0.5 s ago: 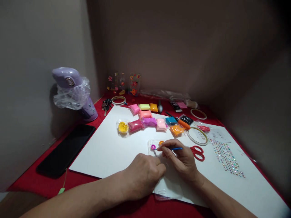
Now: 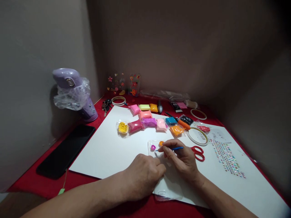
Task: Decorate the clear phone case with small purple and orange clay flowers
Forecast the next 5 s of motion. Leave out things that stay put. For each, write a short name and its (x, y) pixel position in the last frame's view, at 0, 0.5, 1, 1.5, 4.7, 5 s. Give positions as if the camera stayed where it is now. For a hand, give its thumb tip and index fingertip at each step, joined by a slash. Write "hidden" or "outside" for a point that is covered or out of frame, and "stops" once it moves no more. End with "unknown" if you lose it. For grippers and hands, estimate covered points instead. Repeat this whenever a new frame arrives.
blue sculpting tool: (170, 150) (168, 154) (167, 153) (170, 147) (190, 166) (190, 166)
left hand: (155, 173)/(157, 175) (163, 180)/(158, 176) (164, 182)/(159, 177) (163, 179)/(158, 175) (152, 139)/(141, 150) (144, 142)/(144, 139)
right hand: (166, 149)/(164, 146) (163, 153)/(161, 152) (162, 152)/(159, 150) (164, 147)/(163, 144) unknown

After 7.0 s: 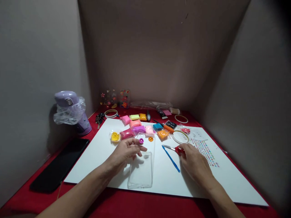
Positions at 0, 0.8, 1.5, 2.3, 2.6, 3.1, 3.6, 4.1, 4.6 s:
clear phone case with clay flowers: (142, 160) (140, 166) (140, 163) (143, 165) (143, 165) (142, 165) (141, 166) (140, 166) (134, 176)
red-handled scissors: (177, 151) (176, 151) (157, 162) (154, 166) (155, 167) (155, 166) (155, 166) (158, 168) (161, 172)
left hand: (143, 149)/(142, 144) (144, 154)/(145, 151) (141, 150)/(144, 144) (143, 153)/(146, 145) (144, 152)/(147, 146) (145, 153)/(147, 146) (144, 153)/(147, 147) (144, 152)/(146, 147) (141, 158)/(146, 147)
right hand: (182, 150)/(179, 150) (177, 154)/(175, 145) (156, 170)/(155, 169) (150, 171)/(153, 170) (150, 172)/(153, 171) (151, 172)/(154, 170) (150, 176)/(153, 171) (154, 173)/(155, 172) (156, 180)/(159, 177)

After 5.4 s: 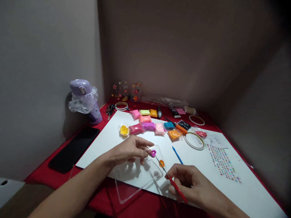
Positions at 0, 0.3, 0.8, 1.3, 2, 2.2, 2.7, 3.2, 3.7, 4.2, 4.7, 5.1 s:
clear phone case with clay flowers: (139, 172) (139, 173) (138, 174) (136, 177) (136, 179) (136, 178) (135, 178) (135, 178) (136, 178) (136, 178) (136, 178) (136, 182)
red-handled scissors: (170, 179) (169, 178) (170, 179) (173, 180) (172, 181) (172, 181) (173, 182) (173, 181) (173, 182) (173, 181) (176, 181) (183, 177)
left hand: (150, 158)/(155, 146) (150, 158)/(156, 146) (150, 158)/(156, 148) (149, 160)/(156, 151) (150, 162)/(156, 153) (150, 162)/(157, 154) (148, 163)/(156, 154) (150, 162)/(156, 153) (149, 163)/(157, 155) (148, 164)/(157, 155) (150, 161)/(156, 153) (151, 163)/(156, 158)
right hand: (167, 187)/(169, 184) (165, 188)/(167, 184) (166, 187)/(168, 186) (176, 189)/(173, 187) (177, 192)/(174, 192) (179, 192)/(174, 192) (178, 193)/(176, 193) (180, 192)/(176, 190) (178, 192)/(175, 192) (177, 191)/(174, 191) (182, 190)/(178, 189) (187, 183)/(182, 181)

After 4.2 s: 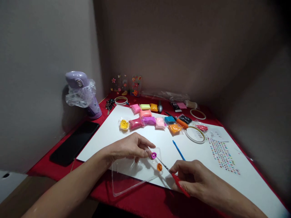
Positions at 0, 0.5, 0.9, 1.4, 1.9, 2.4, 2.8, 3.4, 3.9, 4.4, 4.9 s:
clear phone case with clay flowers: (136, 171) (136, 171) (136, 174) (140, 167) (151, 159) (152, 160) (154, 160) (158, 156) (159, 158) (162, 157) (159, 149)
red-handled scissors: (173, 174) (176, 173) (183, 170) (188, 165) (170, 175) (164, 169) (161, 167) (155, 166) (157, 169) (159, 173) (153, 170)
left hand: (148, 157)/(157, 149) (151, 155)/(156, 147) (151, 157)/(156, 152) (153, 152)/(156, 145) (151, 149)/(149, 140) (152, 150)/(153, 142) (153, 153)/(152, 141) (151, 151)/(152, 138) (147, 131)/(153, 138) (148, 134)/(152, 136) (145, 131)/(149, 131)
right hand: (177, 182)/(174, 183) (181, 182)/(177, 181) (187, 176)/(182, 174) (186, 167)/(181, 163) (164, 180)/(166, 179) (159, 176)/(161, 175) (154, 170)/(158, 172) (151, 167)/(151, 169) (149, 175)/(153, 175) (151, 177)/(155, 175) (148, 175)/(150, 176)

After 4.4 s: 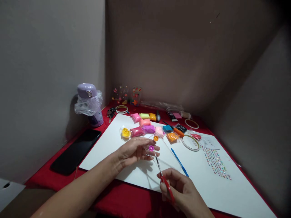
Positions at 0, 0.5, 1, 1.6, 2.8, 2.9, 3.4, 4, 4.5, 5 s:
clear phone case with clay flowers: (164, 162) (162, 154) (163, 155) (164, 148) (164, 144) (164, 144) (164, 144) (164, 144) (162, 143) (162, 140)
red-handled scissors: (162, 177) (157, 174) (157, 175) (153, 169) (153, 164) (153, 164) (153, 163) (154, 165) (153, 175) (157, 169)
left hand: (151, 141)/(155, 143) (149, 138)/(152, 138) (150, 141)/(153, 141) (149, 138)/(152, 136) (148, 137)/(152, 132) (148, 137)/(152, 133) (148, 137)/(151, 132) (148, 137)/(152, 132) (147, 135)/(150, 133) (145, 133)/(149, 129)
right hand: (156, 181)/(158, 180) (154, 178)/(154, 181) (152, 177)/(155, 182) (148, 171)/(148, 173) (150, 165)/(149, 167) (151, 165)/(148, 167) (153, 165)/(148, 167) (153, 167)/(148, 168) (149, 184)/(148, 180) (171, 176)/(155, 166)

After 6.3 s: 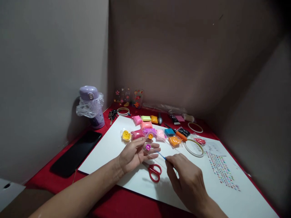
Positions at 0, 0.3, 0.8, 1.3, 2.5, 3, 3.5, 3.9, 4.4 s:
clear phone case with clay flowers: (163, 151) (165, 152) (169, 156) stops
left hand: (147, 139)/(153, 141) (149, 141)/(153, 142) (152, 145)/(156, 144) (153, 145)/(157, 145) stops
right hand: (169, 164)/(166, 163) (172, 168)/(168, 163) (170, 169)/(166, 165) (172, 169)/(167, 167) stops

